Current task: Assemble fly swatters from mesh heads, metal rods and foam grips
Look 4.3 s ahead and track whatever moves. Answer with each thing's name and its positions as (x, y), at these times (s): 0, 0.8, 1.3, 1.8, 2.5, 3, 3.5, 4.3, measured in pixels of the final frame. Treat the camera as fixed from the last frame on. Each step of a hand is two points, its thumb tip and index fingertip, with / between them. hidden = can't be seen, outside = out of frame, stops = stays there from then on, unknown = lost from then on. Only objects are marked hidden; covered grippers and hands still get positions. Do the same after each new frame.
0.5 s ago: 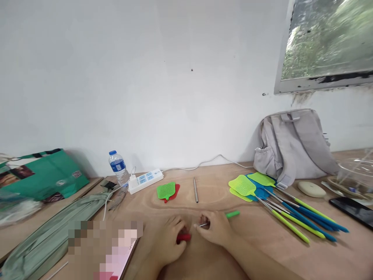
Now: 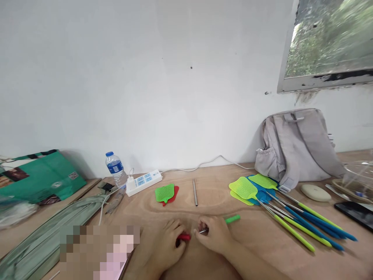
green foam grip: (232, 219) (233, 218) (229, 211) (230, 226) (232, 263) (174, 224) (163, 188) (181, 207)
metal rod: (204, 230) (206, 229) (209, 232) (235, 218) (255, 211) (234, 207) (218, 201) (199, 193)
left hand: (181, 242)/(187, 242) (182, 239)/(188, 238) (183, 242)/(190, 236) (221, 246)/(227, 217) (230, 273)/(223, 268) (178, 212)/(179, 203) (162, 190)/(161, 187) (183, 211)/(183, 207)
right hand: (198, 231)/(200, 233) (201, 228)/(204, 234) (206, 235)/(209, 241) (223, 218)/(230, 225) (256, 175)/(267, 187) (223, 196)/(230, 202) unknown

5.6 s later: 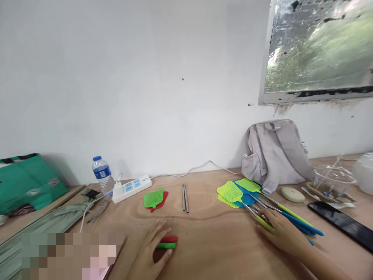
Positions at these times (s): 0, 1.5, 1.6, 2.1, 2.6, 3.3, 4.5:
lime mesh swatter head: (230, 191) (181, 200) (185, 200) (178, 187) (179, 188) (181, 196) (146, 195)
lime foam grip: (266, 225) (236, 232) (233, 229) (229, 239) (224, 251) (238, 206) hidden
metal rod: (250, 210) hidden hidden (202, 205) (204, 222) hidden hidden
left hand: (170, 249)/(172, 231) (181, 207)/(182, 208) (184, 207)/(184, 208) (177, 185)/(175, 187) (173, 182)/(174, 183) (176, 198)/(173, 203) (147, 187)/(142, 188)
right hand: (261, 226)/(257, 220) (200, 212)/(206, 222) (202, 211)/(207, 220) (196, 203)/(202, 214) (197, 209)/(201, 222) (206, 207)/(200, 207) unknown

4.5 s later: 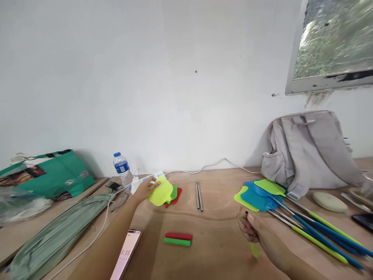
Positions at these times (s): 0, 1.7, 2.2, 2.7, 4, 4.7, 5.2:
lime mesh swatter head: (161, 191) (166, 198) stops
lime foam grip: hidden (212, 263) (209, 269) (186, 269) (178, 249) stops
metal rod: hidden hidden (228, 217) (224, 206) (202, 197) stops
lime foam grip: (332, 228) (332, 228) (332, 228) (332, 228) (332, 228) (326, 223) (323, 220)
left hand: (162, 183)/(157, 183) (213, 241)/(210, 252) (210, 267)/(214, 263) (178, 276)/(195, 265) (170, 253)/(176, 245) (173, 252)/(178, 247) (174, 253)/(178, 247)

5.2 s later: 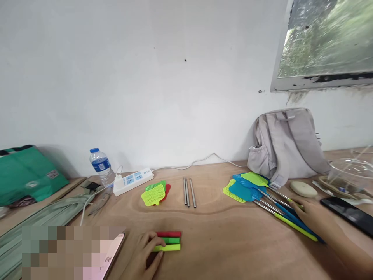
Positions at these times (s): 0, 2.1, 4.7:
lime mesh swatter head: (255, 179) (240, 182) (214, 210)
lime foam grip: (298, 205) (291, 209) (274, 223)
metal rod: (279, 194) (268, 196) (250, 216)
left hand: (161, 253)/(166, 246) (165, 257)/(170, 256) unknown
right hand: (290, 203)/(289, 202) (281, 209)/(278, 205) (266, 225)/(256, 219)

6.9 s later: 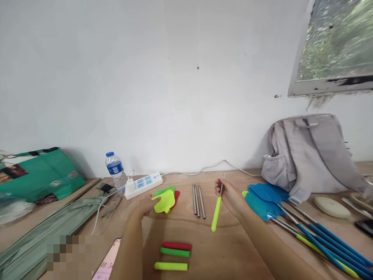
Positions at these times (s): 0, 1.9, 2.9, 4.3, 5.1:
lime foam grip: (171, 266) (171, 266) (174, 278) (173, 265) outside
lime foam grip: (216, 214) (217, 267) (175, 274) (176, 261) (171, 277)
metal rod: (222, 187) hidden (206, 203) stops
blue mesh swatter head: hidden (275, 196) (275, 196) (275, 196) (213, 183)
metal rod with blue grip: hidden hidden hidden (319, 238) (238, 246)
left hand: (164, 193)/(158, 194) (208, 266)/(211, 260) outside/(178, 270) (162, 275)/(165, 256) (230, 228)/(232, 226)

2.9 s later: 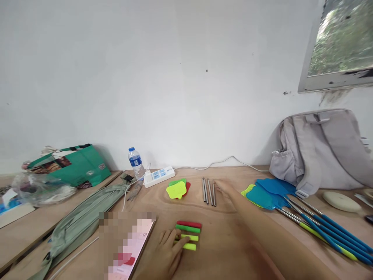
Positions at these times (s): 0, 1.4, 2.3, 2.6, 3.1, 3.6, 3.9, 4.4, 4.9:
lime foam grip: (188, 246) (187, 237) stops
blue mesh swatter head: (275, 186) (275, 186) (220, 173) (216, 163) (228, 174) (223, 166) (187, 187) (178, 191) (181, 185)
metal rod with blue grip: hidden (322, 226) (242, 225) (229, 222) (213, 252) (196, 254) (166, 240) (155, 239) (187, 200)
left hand: (176, 251)/(191, 240) (177, 244)/(179, 231) (234, 208)/(237, 208) (228, 196)/(228, 198) (225, 198)/(224, 209) (187, 216)/(191, 226) (134, 223)/(145, 233) (114, 234)/(125, 251) (161, 185)/(169, 198)
right hand: (212, 178)/(211, 179) (313, 227)/(314, 222) (243, 233)/(238, 233) (232, 231)/(233, 233) (228, 179)/(232, 190) (222, 167)/(229, 172) (187, 188)/(191, 189) (183, 190)/(186, 189) (195, 207)/(190, 206)

